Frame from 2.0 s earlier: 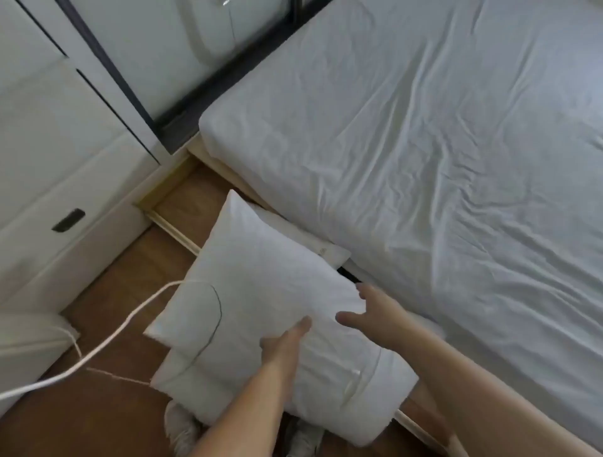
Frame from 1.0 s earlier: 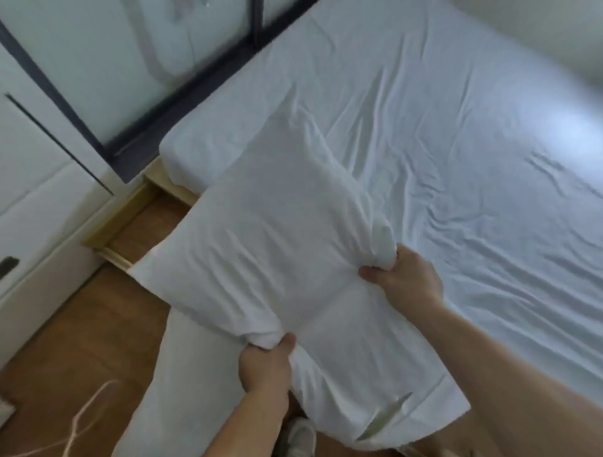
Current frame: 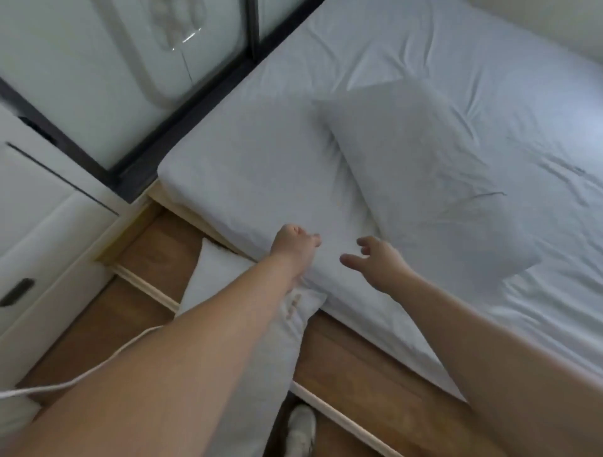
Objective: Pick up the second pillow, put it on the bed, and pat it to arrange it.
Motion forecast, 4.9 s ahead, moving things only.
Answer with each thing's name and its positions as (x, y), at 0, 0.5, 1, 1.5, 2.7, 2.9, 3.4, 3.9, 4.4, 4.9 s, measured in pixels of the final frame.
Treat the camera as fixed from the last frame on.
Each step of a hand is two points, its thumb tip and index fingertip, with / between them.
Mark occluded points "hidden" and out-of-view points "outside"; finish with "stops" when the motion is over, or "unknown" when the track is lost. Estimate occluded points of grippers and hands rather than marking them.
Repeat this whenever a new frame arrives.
white pillow with gold lettering: (254, 358) (217, 360) (217, 366) (213, 271) (342, 67) (343, 75) outside outside outside (388, 4)
left hand: (320, 235)/(310, 237) (221, 364)/(180, 326) (216, 365)/(205, 349) (209, 240)/(180, 233) (341, 93)/(314, 75) (344, 95)/(326, 76) outside (377, 1)/outside (375, 23)/(370, 14) (366, 26)/(367, 21)
right hand: (339, 256)/(359, 241) (229, 377)/(275, 368) (237, 370)/(258, 366) (275, 267)/(313, 264) (339, 90)/(377, 71) (346, 98)/(369, 82) outside (386, 3)/outside (377, 23)/(396, 20) (384, 24)/(386, 36)

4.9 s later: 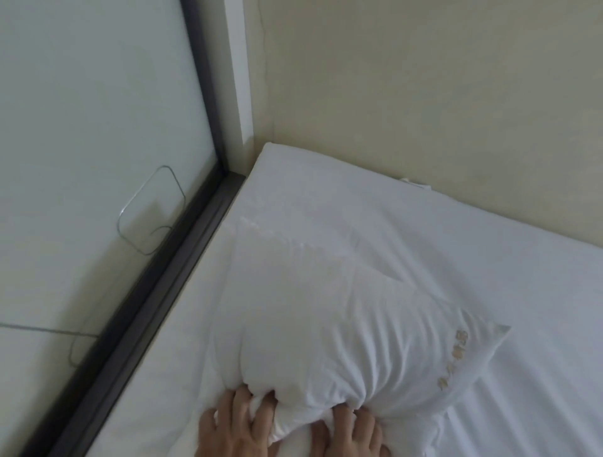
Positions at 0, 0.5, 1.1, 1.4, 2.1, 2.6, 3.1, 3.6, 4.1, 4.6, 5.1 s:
white pillow with gold lettering: (316, 386) (340, 347) (318, 316) (314, 319) (319, 312) (317, 330) (307, 326) (304, 341) (294, 367) (304, 349) (304, 349)
left hand: (272, 404)/(271, 390) (324, 352)/(306, 331) (325, 330)/(296, 276) (326, 346)/(291, 288) (323, 323)/(311, 274) (247, 317)/(211, 283) outside/(369, 394) (225, 365)/(187, 306) outside/(167, 357) outside unknown
right hand: (317, 404)/(327, 409) (410, 342)/(415, 324) (330, 305)/(356, 264) (333, 315)/(363, 270) (375, 286)/(387, 261) (438, 310)/(458, 313) (356, 257)/(370, 224) (455, 325)/(475, 309) outside/(427, 404) outside unknown

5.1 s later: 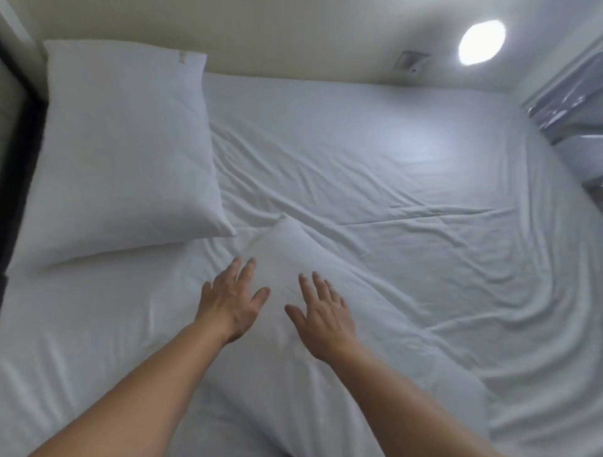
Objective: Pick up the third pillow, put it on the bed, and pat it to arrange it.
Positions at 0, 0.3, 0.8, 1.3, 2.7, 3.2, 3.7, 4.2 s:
white pillow with gold lettering: (349, 363) (330, 386) (341, 415) outside outside outside outside outside
left hand: (268, 286)/(251, 256) (341, 368)/(329, 305) (312, 355)/(311, 341) (256, 421)/(243, 418) (241, 406)/(222, 392) (124, 449)/outside (97, 432)/(31, 383) outside
right hand: (288, 303)/(305, 271) (364, 349)/(388, 316) (353, 349)/(372, 350) (281, 442)/(306, 451) (275, 412)/(271, 401) (176, 396)/(166, 383) (163, 432)/(245, 400) (169, 418)/(205, 391)

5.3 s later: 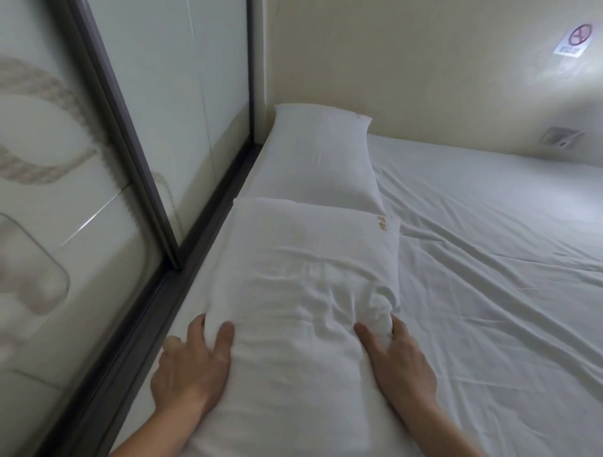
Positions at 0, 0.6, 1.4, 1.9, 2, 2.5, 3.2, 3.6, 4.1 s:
white pillow with gold lettering: (297, 344) (316, 315) (297, 302) (307, 310) (306, 313) (298, 391) (286, 422) (289, 385) (281, 385)
left hand: (226, 322)/(201, 314) (307, 240)/(294, 223) (245, 238)/(224, 236) (258, 247)/(239, 245) (256, 245)/(233, 241) (319, 355)/(299, 307) outside/(200, 396) (269, 450)/(225, 387) outside
right hand: (361, 324)/(388, 314) (374, 233)/(389, 233) (345, 236)/(371, 240) (364, 245)/(387, 253) (363, 241)/(391, 239) (332, 338)/(339, 302) (353, 417)/(360, 366) (335, 426)/(353, 374) outside

